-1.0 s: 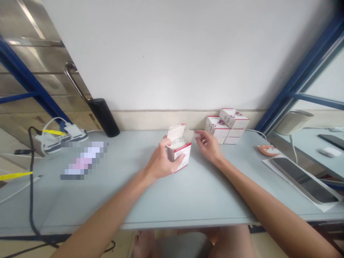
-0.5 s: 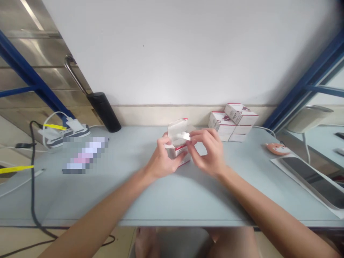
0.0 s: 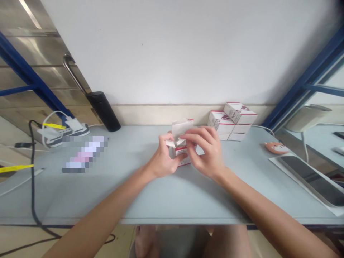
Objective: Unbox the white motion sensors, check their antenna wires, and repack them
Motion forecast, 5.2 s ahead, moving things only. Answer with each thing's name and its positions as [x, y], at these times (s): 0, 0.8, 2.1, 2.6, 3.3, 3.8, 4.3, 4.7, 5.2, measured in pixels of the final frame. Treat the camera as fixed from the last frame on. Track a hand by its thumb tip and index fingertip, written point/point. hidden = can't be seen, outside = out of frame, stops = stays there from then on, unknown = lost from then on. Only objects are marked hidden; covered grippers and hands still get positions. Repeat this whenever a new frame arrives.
left hand: [186, 155]/[175, 144] [185, 157]/[178, 133] [187, 156]/[179, 129] [186, 156]/[178, 129] [183, 153]/[176, 138] [183, 154]/[176, 142] [186, 154]/[177, 139] stops
right hand: [191, 142]/[182, 139] [186, 144]/[184, 144] [192, 147]/[189, 146] [189, 142]/[187, 141] [202, 131]/[196, 127] [207, 141]/[201, 141] [196, 141]/[189, 136] [200, 137]/[190, 136] [197, 138]/[189, 133]

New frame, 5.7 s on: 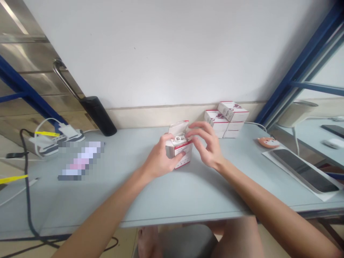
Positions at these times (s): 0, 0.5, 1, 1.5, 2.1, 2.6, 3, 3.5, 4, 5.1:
white and red cardboard box: [182, 152] [185, 150] [190, 151] [186, 148] [186, 147] [184, 147] [170, 139] [179, 141] [167, 133] [165, 129]
left hand: [182, 154]/[174, 139] [181, 152]/[167, 136] [182, 152]/[180, 140] [182, 151]/[174, 132] [180, 150]/[178, 136] [179, 147]/[177, 135] [163, 135]/[157, 131] [174, 143]/[174, 129] [162, 142]/[168, 132] [157, 138]/[162, 128]
right hand: [195, 137]/[188, 140] [195, 133]/[191, 130] [190, 137]/[188, 135] [189, 141]/[189, 137] [189, 137]/[189, 137] [188, 137]/[188, 139] [178, 153]/[178, 132] [182, 146]/[177, 145] [204, 129]/[200, 120] [214, 131]/[213, 118]

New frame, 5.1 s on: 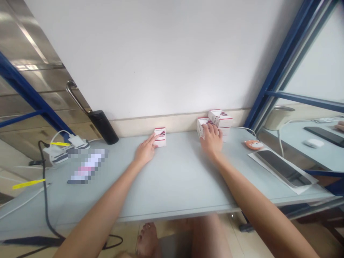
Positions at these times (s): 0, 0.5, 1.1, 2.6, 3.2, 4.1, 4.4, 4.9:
white and red cardboard box: [204, 124] [204, 125] [173, 140] [167, 145] [170, 147] [171, 149] stops
left hand: [155, 145]/[159, 135] [155, 145]/[159, 136] [160, 144]/[160, 135] [172, 153]/[167, 142] [177, 157]/[173, 148] [177, 160]/[175, 149] stops
right hand: [205, 136]/[203, 125] [204, 135]/[203, 126] [187, 134]/[185, 136] [182, 146]/[179, 139] [192, 135]/[188, 146] [182, 133]/[183, 140] [183, 134]/[187, 142] [181, 136]/[183, 142]

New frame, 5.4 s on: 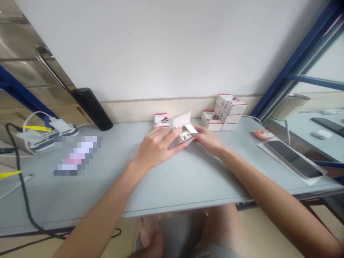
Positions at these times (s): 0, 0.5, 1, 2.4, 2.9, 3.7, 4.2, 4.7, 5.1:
white and red cardboard box: [185, 133] [186, 135] [187, 133] [176, 129] [178, 128] [175, 127] [176, 129] [184, 139] [189, 131]
left hand: [184, 143]/[181, 132] [186, 145]/[183, 134] [185, 144]/[182, 132] [175, 140]/[173, 121] [173, 138]/[176, 121] [171, 136]/[174, 122] [174, 137]/[176, 125] [182, 146]/[189, 140] [183, 141]/[188, 128]
right hand: [188, 135]/[187, 134] [196, 126]/[196, 117] [202, 122]/[205, 110] [198, 127]/[194, 125] [194, 136]/[183, 132] [194, 133]/[192, 133] [190, 128]/[185, 129] [190, 135]/[186, 133] [199, 120]/[197, 122]

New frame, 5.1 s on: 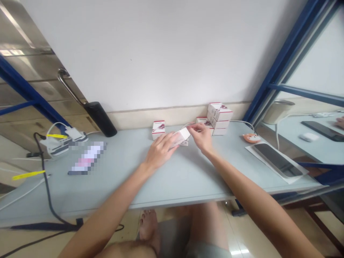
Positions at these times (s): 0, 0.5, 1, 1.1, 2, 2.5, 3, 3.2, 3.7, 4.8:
white and red cardboard box: [180, 137] [167, 130] [186, 122] [187, 126] [180, 131] stops
white motion sensor with antenna: hidden [196, 132] [192, 136] [193, 136] [191, 141] [185, 148] [187, 142] [186, 141] [180, 142] [178, 143]
clear plastic bag: hidden [196, 131] [192, 135] [193, 135] [191, 140] [185, 146] [189, 138] [190, 129] hidden hidden
left hand: [175, 145]/[179, 135] [167, 136]/[161, 125] [180, 127]/[187, 123] [180, 130]/[188, 127] [194, 143]/[191, 138] [185, 137]/[190, 139] [182, 133]/[193, 138] [182, 135]/[191, 138] [176, 136]/[186, 135] [177, 140]/[184, 147]
right hand: [189, 127]/[188, 129] [203, 122]/[204, 124] [197, 127]/[198, 129] [198, 126]/[199, 128] [199, 127]/[197, 129] [186, 130]/[190, 137] [194, 122]/[196, 130] [195, 112]/[196, 118] [186, 112]/[189, 108] [222, 98]/[217, 110]

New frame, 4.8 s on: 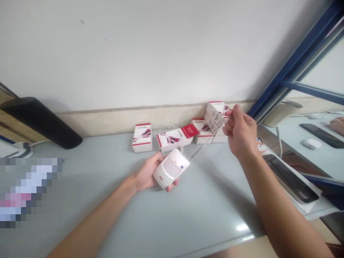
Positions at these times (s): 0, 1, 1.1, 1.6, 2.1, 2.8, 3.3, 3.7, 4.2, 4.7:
white motion sensor with antenna: [171, 168] [172, 171] [173, 171] [174, 169] [170, 166] [168, 161] [169, 163] [168, 161] [162, 155] [166, 159]
clear plastic bag: hidden hidden hidden hidden hidden hidden hidden [188, 128] [191, 134] [192, 135]
left hand: [169, 159]/[180, 170] [168, 164]/[179, 170] [167, 163]/[181, 166] [167, 162]/[179, 155] [165, 156]/[180, 155] [164, 152]/[175, 152] [165, 154]/[177, 154] [161, 154]/[174, 152] [154, 151]/[169, 147] [160, 156]/[173, 152]
right hand: [239, 103]/[226, 118] [255, 98]/[243, 112] [254, 98]/[243, 111] [232, 112]/[236, 117] [187, 144]/[185, 144] [179, 125]/[173, 122] [178, 122]/[175, 120] [202, 127]/[200, 126] [207, 127]/[205, 125] [207, 129]/[205, 128]

